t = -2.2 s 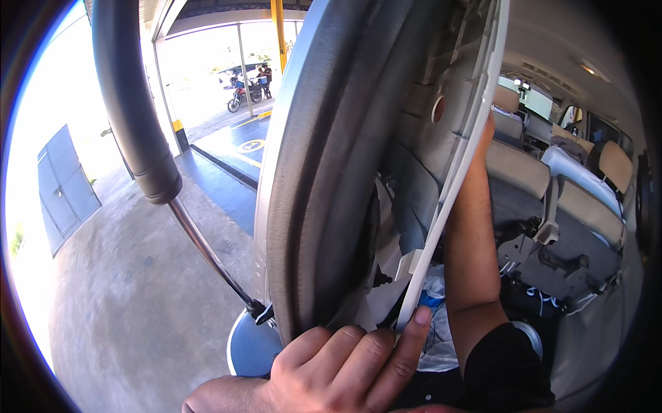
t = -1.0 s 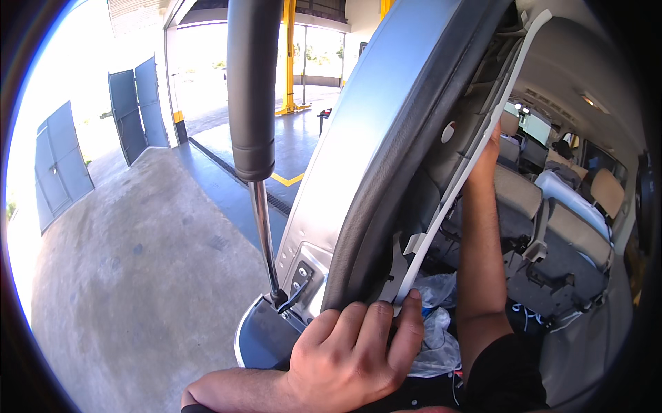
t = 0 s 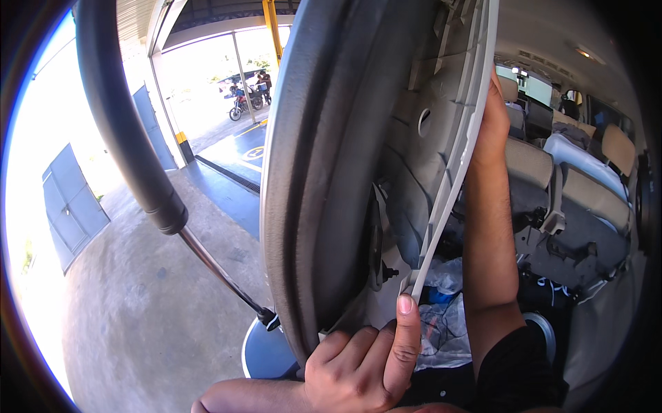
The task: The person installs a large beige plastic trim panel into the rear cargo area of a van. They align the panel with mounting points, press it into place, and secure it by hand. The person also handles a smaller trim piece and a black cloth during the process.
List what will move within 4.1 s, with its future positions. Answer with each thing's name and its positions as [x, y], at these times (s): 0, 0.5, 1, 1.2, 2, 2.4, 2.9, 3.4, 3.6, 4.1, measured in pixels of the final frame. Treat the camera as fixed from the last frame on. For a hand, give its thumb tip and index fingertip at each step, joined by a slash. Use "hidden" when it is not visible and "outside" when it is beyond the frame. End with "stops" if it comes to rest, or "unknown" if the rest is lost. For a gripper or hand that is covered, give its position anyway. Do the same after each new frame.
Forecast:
beige plastic pillar trim panel: [440, 139] [437, 139] [438, 141] [438, 142] [394, 109] [380, 147] [366, 181] [365, 168] [395, 185] [413, 234]
black cloth: hidden hidden hidden hidden [344, 367] [346, 372] [344, 389] [349, 382] [401, 376] outside
left hand: [388, 334]/[404, 297] [377, 337]/[392, 292] [388, 331]/[390, 295] [391, 331]/[394, 291] [347, 313]/[296, 271] [333, 303]/[269, 258] [337, 327]/[301, 289] [332, 311]/[317, 271] [385, 320]/[388, 265] [382, 375]/[380, 345]
right hand: [484, 68]/[457, 38] [498, 84]/[468, 66] [498, 85]/[467, 69] [500, 82]/[472, 64] [429, 50]/[442, 13] [434, 43]/[435, 19] [415, 41]/[405, 45] [396, 90]/[410, 70] [444, 102]/[428, 88] [596, 88]/[536, 23]

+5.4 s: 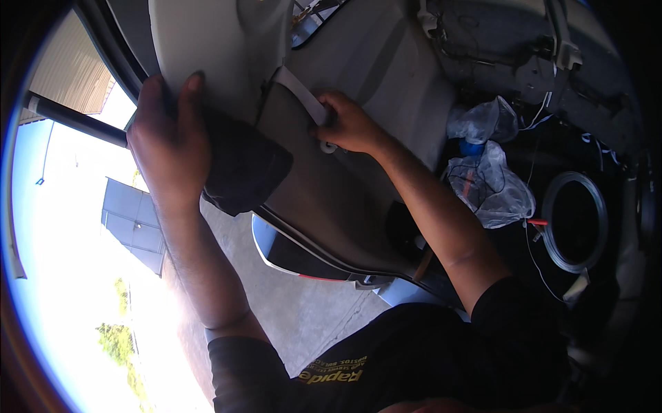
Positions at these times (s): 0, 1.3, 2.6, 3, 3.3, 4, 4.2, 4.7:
beige plastic pillar trim panel: [217, 41] [216, 55] [207, 44] [189, 66] [163, 80] [193, 80] [197, 63] [195, 40]
black cloth: [243, 165] [239, 161] [228, 171] [213, 175] [183, 191] [211, 192] stops
grey seat belt with buckle: [323, 122] [323, 98] [323, 132] stops
left hand: [193, 76]/[177, 79] [192, 73]/[170, 82] [183, 74]/[162, 84] [165, 83]/[155, 77] [138, 102]/[140, 97] [172, 97]/[162, 95] [178, 95]/[162, 104] [179, 95]/[162, 115]
right hand: [314, 135]/[314, 101] [308, 89]/[313, 72] [291, 93]/[263, 80] [298, 87]/[270, 80] [298, 86]/[269, 80] [294, 89]/[272, 76] [300, 92]/[274, 80] [302, 77]/[283, 71]

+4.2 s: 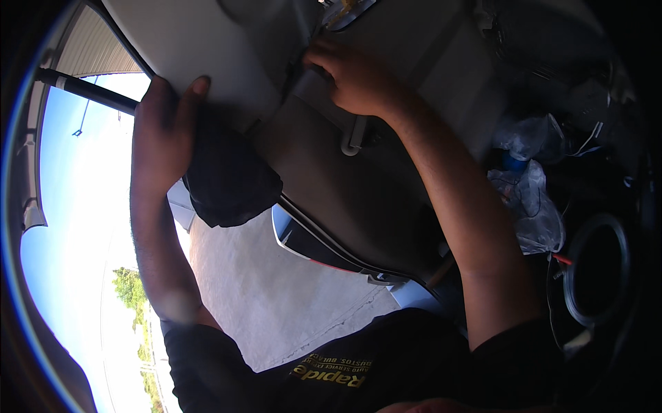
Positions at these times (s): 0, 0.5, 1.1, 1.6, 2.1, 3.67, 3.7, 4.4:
beige plastic pillar trim panel: [222, 46] [221, 24] [229, 37] [235, 35] [228, 18] [222, 27] [223, 27] [212, 21]
left hand: [200, 78]/[188, 84] [202, 78]/[188, 95] [209, 65]/[191, 80] [221, 61]/[194, 82] [204, 66]/[182, 76] [220, 61]/[170, 65] [219, 62]/[169, 66] [205, 64]/[166, 64]
right hand: [335, 79]/[308, 65] [339, 64]/[317, 56] [298, 20]/[301, 4] outside outside outside outside [339, 51]/[319, 44]

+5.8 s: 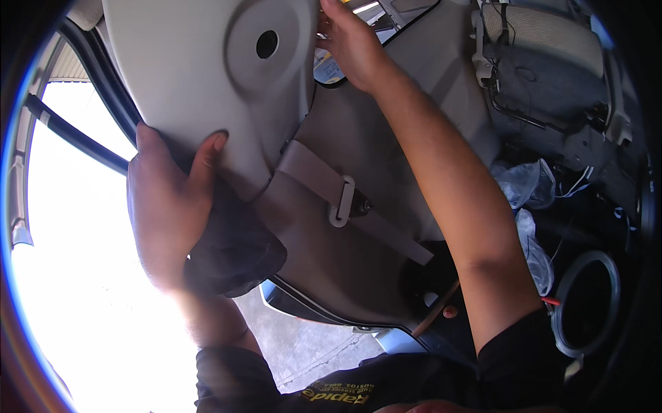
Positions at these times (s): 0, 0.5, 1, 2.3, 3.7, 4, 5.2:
beige plastic pillar trim panel: [222, 72] [218, 78] [218, 68] [219, 89] [233, 176] [221, 179] [240, 129]
black cloth: [236, 248] [241, 249] [244, 245] [239, 235] [276, 295] [277, 289] [280, 276]
left hand: [219, 132]/[174, 137] [214, 130]/[172, 143] [207, 132]/[174, 121] [212, 134]/[133, 90] [253, 237]/[236, 229] [248, 223]/[235, 224] [247, 193]/[190, 184]
right hand: outside/[298, 8] outside outside [345, 21]/[347, 23] unknown

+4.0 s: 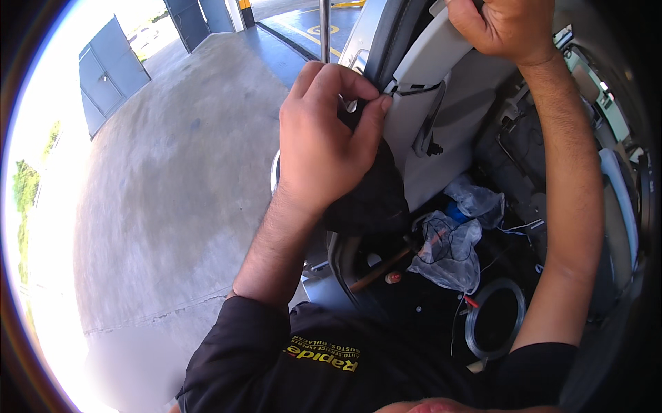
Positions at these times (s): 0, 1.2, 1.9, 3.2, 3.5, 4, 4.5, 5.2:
beige plastic pillar trim panel: [434, 46] [429, 22] outside outside outside outside outside outside
black cloth: [370, 191] [386, 176] [384, 168] [451, 59] [457, 66] [468, 79] [447, 52] [423, 125]
left hand: [375, 100]/[356, 91] [401, 73]/[342, 12] [405, 60]/[322, 4] [300, 60]/[290, 33] [310, 61]/[290, 33] [376, 51]/outside [392, 44]/outside [402, 57]/outside
right hand: outside/[487, 0] [559, 21]/[564, 21] [436, 89]/[436, 53] [479, 46]/[461, 46] [474, 17]/[460, 21] [507, 63]/[493, 61] [468, 27]/[460, 24] [434, 110]/[434, 109]

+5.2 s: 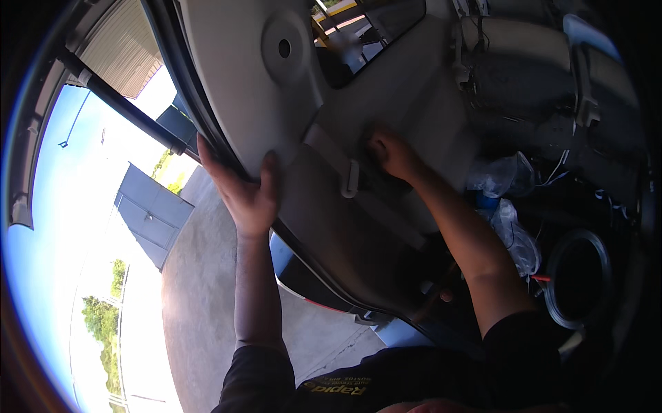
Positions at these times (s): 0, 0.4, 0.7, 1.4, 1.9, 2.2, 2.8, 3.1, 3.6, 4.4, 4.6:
beige plastic pillar trim panel: [257, 72] [264, 60] [264, 60] [284, 57] [279, 66] [276, 75] [272, 67] [268, 75] [260, 74] [263, 102] [257, 101]
black cloth: [372, 160] [410, 291] [398, 306] outside outside [249, 7] outside outside outside [324, 79] [370, 74]
left hand: [267, 157]/[198, 137] [423, 310]/[414, 266] [419, 361]/[403, 302] [230, 6]/[173, 6] [215, 19]/[169, 17] [218, 11]/[181, 12] outside/[189, 18] outside/[191, 12] [197, 7]/[184, 17] outside/[195, 3] outside/[188, 9]
right hand: [372, 141]/[373, 140] [427, 259]/[407, 245] [421, 298]/[413, 270] outside outside [250, 11]/outside outside outside outside [312, 53]/[316, 36] [366, 48]/[368, 38]

